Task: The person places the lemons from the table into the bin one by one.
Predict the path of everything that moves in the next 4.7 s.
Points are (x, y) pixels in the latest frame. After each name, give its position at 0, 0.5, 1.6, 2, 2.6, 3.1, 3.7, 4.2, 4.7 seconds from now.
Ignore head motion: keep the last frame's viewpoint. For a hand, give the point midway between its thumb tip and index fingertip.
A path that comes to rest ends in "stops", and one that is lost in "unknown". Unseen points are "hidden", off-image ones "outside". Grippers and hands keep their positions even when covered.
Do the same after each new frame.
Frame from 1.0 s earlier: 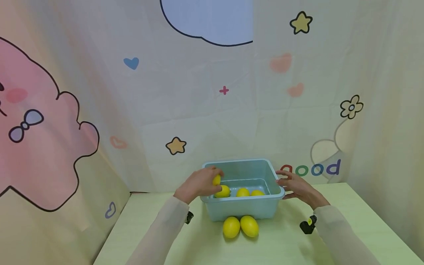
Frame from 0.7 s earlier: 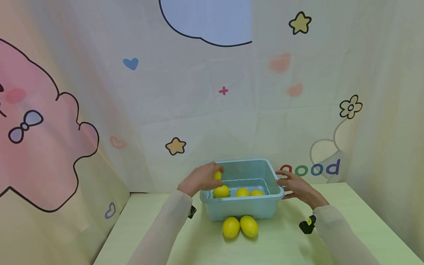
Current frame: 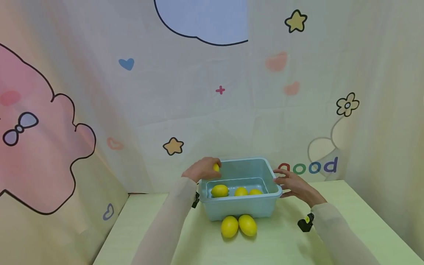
yellow lemon: (215, 169) (218, 173) (220, 190) stops
left hand: (223, 170) (227, 171) (229, 170) (230, 169) (227, 171) (228, 176) (228, 187) (231, 200) (235, 213)

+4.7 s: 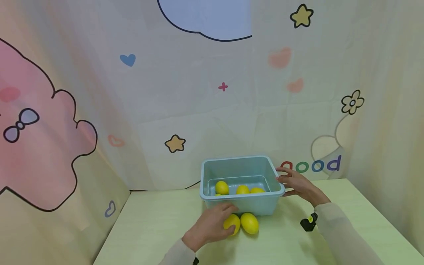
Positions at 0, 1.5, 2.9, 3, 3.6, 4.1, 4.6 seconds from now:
yellow lemon: (231, 225) (232, 229) (232, 228) (231, 227) (227, 214) (224, 202) (222, 192)
left hand: (237, 212) (238, 225) (236, 225) (236, 224) (232, 212) (229, 201) (229, 190)

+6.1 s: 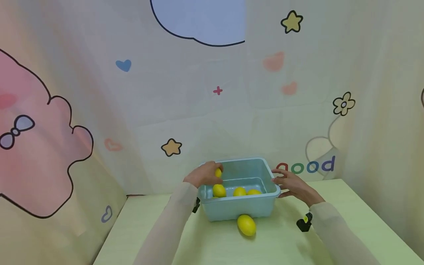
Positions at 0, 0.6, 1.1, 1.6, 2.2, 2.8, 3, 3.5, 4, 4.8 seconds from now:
yellow lemon: (217, 174) (215, 176) (215, 177) (214, 194) stops
left hand: (225, 174) (222, 175) (223, 174) (222, 174) (222, 176) (228, 180) (231, 181) (237, 190) (245, 202) (249, 220)

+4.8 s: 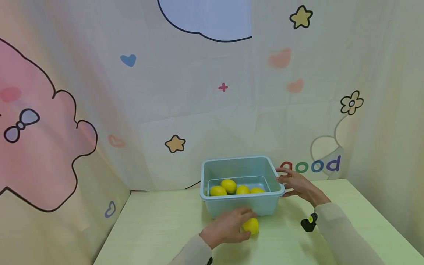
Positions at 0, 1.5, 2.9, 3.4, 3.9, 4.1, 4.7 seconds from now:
yellow lemon: (250, 224) (252, 225) (252, 239) (252, 243) (251, 236) (250, 232) (244, 213)
left hand: (253, 218) (255, 225) (256, 234) (255, 239) (253, 234) (252, 230) (247, 211)

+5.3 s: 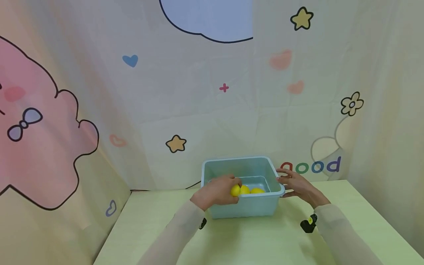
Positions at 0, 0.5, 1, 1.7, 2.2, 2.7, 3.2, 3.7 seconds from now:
yellow lemon: (235, 191) (228, 174) (225, 172) (224, 172) (229, 191) stops
left hand: (239, 190) (234, 175) (231, 172) (230, 172) (232, 170) (233, 169) (230, 173) (227, 175)

